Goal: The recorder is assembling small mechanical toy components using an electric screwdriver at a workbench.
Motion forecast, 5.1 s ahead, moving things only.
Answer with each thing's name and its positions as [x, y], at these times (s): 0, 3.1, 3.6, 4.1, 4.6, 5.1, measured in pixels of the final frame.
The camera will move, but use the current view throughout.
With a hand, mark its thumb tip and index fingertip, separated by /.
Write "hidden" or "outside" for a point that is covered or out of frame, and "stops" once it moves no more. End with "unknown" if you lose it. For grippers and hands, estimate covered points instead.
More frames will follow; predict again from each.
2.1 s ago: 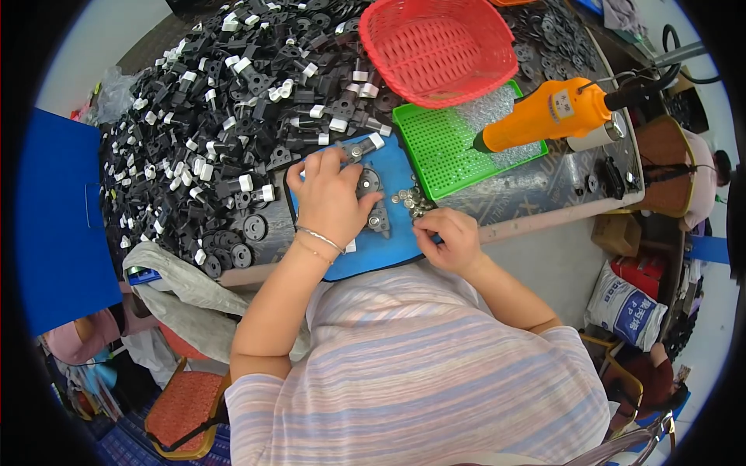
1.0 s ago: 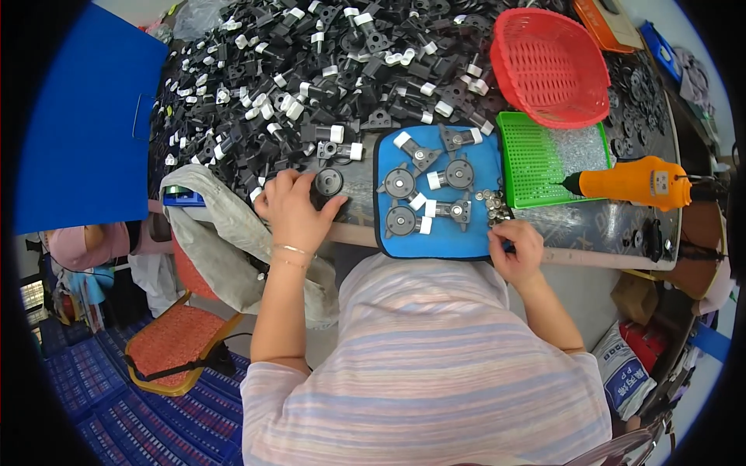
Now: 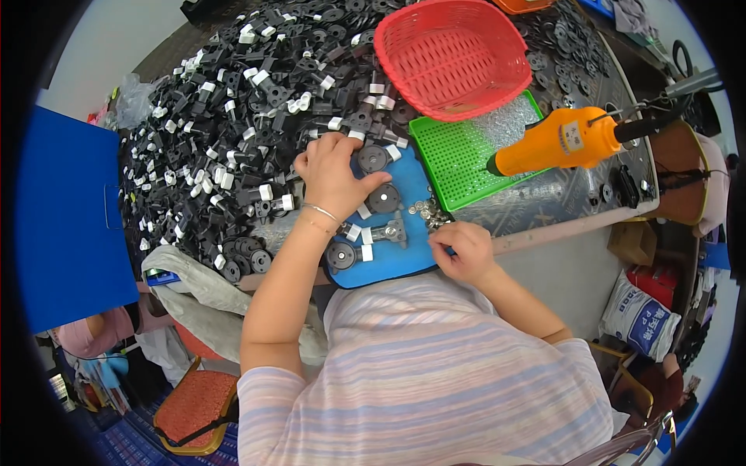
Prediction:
black plastic disc: [261, 261] [261, 261] [261, 261] [261, 261] [261, 258] [300, 231]
left hand: [382, 179]/[359, 146] [367, 177]/[370, 151] [282, 195]/[280, 161] [275, 280]/[254, 264] [266, 260]/[264, 252] [285, 256]/[283, 244]

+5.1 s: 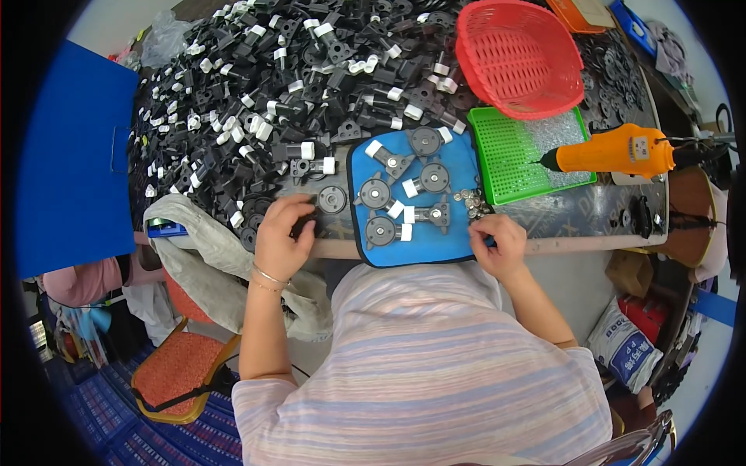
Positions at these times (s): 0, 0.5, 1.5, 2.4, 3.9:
stainless steel mug: hidden hidden hidden [647, 150] [637, 295]
black plastic disc: [332, 199] [324, 202] [390, 162] stops
left hand: [312, 224]/[312, 210] [332, 218]/[314, 189] [373, 172]/[402, 146] [298, 193]/[291, 178] [315, 195]/[310, 186]
right hand: [474, 229]/[477, 228] [473, 229]/[476, 228] [470, 231]/[472, 230] [623, 205]/[633, 208] [673, 295]/[655, 300]

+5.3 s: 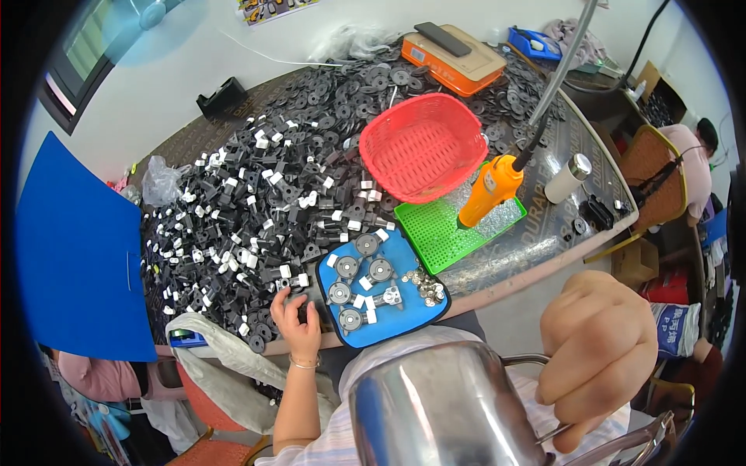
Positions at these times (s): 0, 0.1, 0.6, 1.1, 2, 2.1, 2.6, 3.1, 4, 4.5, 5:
orange electric screwdriver: [491, 190] [491, 190] [491, 190] [491, 190] [491, 190] [491, 190] [494, 195] [477, 204] [480, 196] [409, 221] [382, 214]
stainless steel mug: [441, 410] [452, 407] [518, 345] [599, 216] [581, 184] [584, 182] hidden hidden hidden hidden hidden
left hand: [310, 305]/[303, 299] [309, 305]/[302, 299] [302, 307]/[297, 301] [302, 305]/[297, 299] [311, 306]/[306, 300] [323, 306]/[315, 297] [385, 283]/[373, 259] [384, 283]/[374, 261] stops
right hand: [545, 448]/[552, 415] [548, 447]/[555, 413] [571, 306]/[570, 313] [620, 230]/[615, 241] [593, 188]/[592, 192] [603, 185]/[603, 184] [461, 217]/[465, 176] [442, 213]/[457, 190] [447, 204]/[456, 185] [375, 245]/[382, 222] [363, 247]/[365, 224]

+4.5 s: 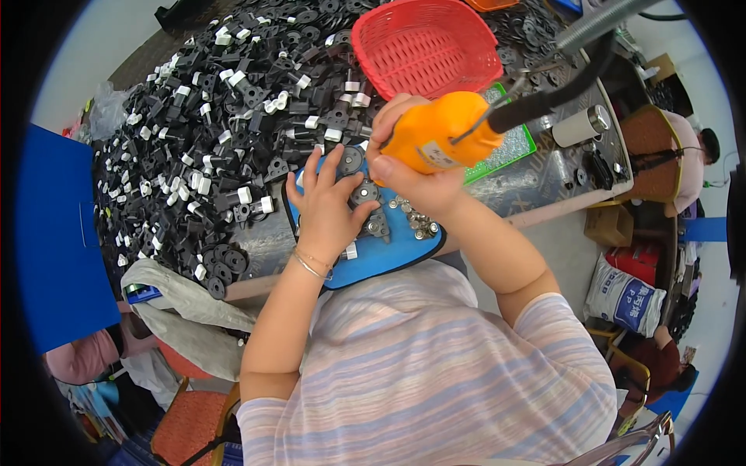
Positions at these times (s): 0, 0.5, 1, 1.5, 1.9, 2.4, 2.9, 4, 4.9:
orange electric screwdriver: [437, 135] [398, 120] [510, 136] [493, 136] [489, 132] [490, 131] [458, 149] [515, 157] [534, 158]
right hand: [371, 164]/[383, 132] [354, 167]/[358, 133] [454, 150]/[467, 126] [436, 147]/[452, 126] [429, 149]/[445, 128] [433, 146]/[448, 123] [387, 182]/[396, 150] [460, 173]/[469, 147] [466, 176]/[479, 148]

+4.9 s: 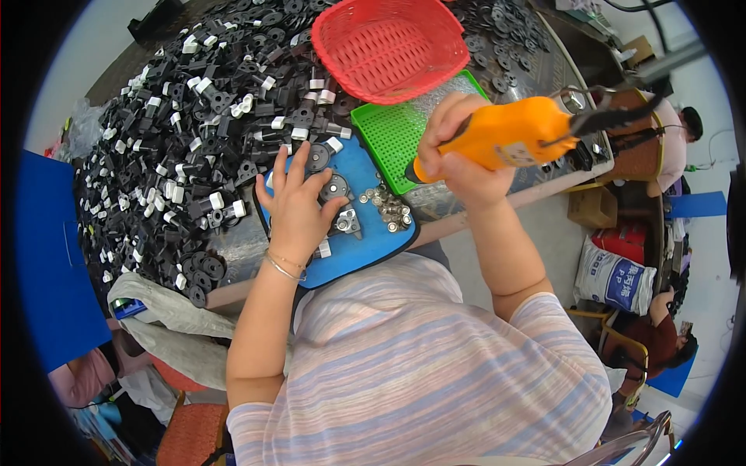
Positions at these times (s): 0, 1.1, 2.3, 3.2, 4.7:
orange electric screwdriver: [499, 136] [402, 124] [499, 120] [360, 79] [499, 96]
left hand: [339, 203]/[327, 177] [341, 199]/[330, 175] [338, 204]/[328, 175] [331, 171]/[314, 148] [328, 175]/[317, 147]
right hand: [430, 161]/[442, 132] [322, 188]/[319, 144] [456, 131]/[462, 112] [304, 112]/[312, 86] [457, 94]/[469, 81]

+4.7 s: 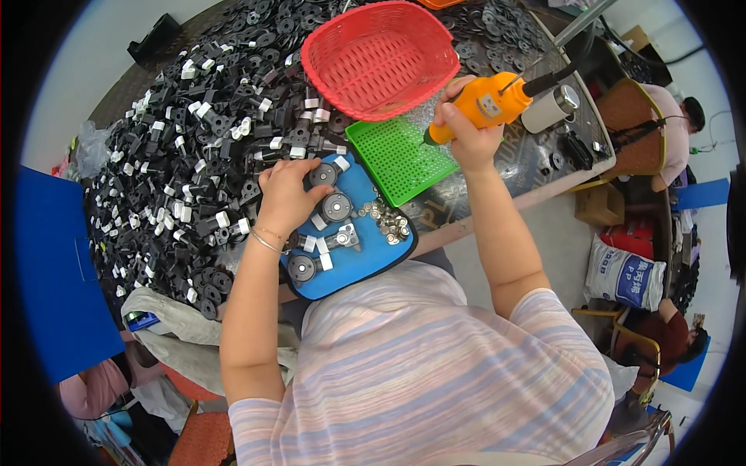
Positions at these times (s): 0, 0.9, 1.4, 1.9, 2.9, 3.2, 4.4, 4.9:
orange electric screwdriver: [484, 105] [486, 105] [487, 101] [492, 102] [436, 139] [404, 130] [330, 115] [339, 98]
right hand: [443, 107]/[453, 92] [443, 108]/[454, 93] [445, 103]/[455, 87] [450, 103]/[458, 88] [391, 171]/[379, 132] unknown

